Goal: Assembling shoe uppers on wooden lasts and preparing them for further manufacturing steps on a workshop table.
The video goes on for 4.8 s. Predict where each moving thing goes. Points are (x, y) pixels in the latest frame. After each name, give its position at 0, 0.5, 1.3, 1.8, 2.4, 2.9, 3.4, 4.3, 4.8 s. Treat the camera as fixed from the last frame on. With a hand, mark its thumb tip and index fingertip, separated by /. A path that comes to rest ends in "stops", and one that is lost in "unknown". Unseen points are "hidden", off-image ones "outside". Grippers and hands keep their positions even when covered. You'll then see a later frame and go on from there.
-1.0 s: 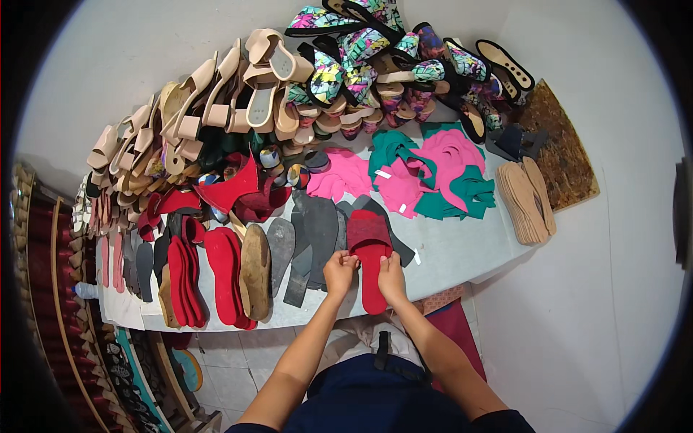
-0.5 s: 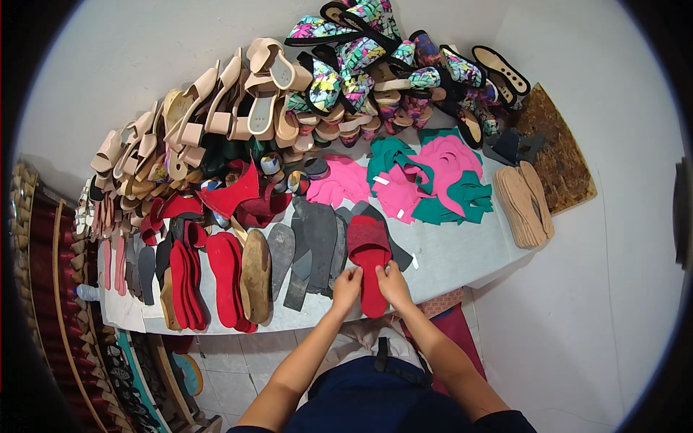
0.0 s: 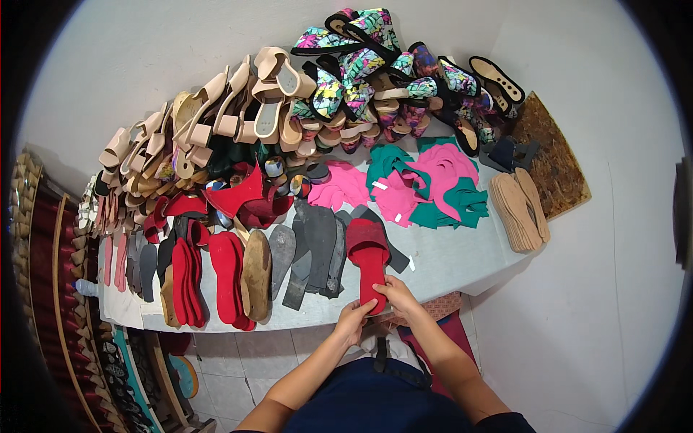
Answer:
red slide sandal with glittery strap: (370, 263) (364, 270) (172, 372) (137, 415) (99, 418) hidden hidden hidden hidden
left hand: (375, 301)/(373, 301) (366, 318)/(363, 306) (203, 400)/(203, 390) (155, 423)/(159, 418) (110, 423)/(112, 421) unknown
right hand: (375, 284)/(373, 279) (396, 261)/(372, 266) (175, 353)/(169, 363) (143, 415)/(144, 410) (111, 420)/(109, 415) unknown

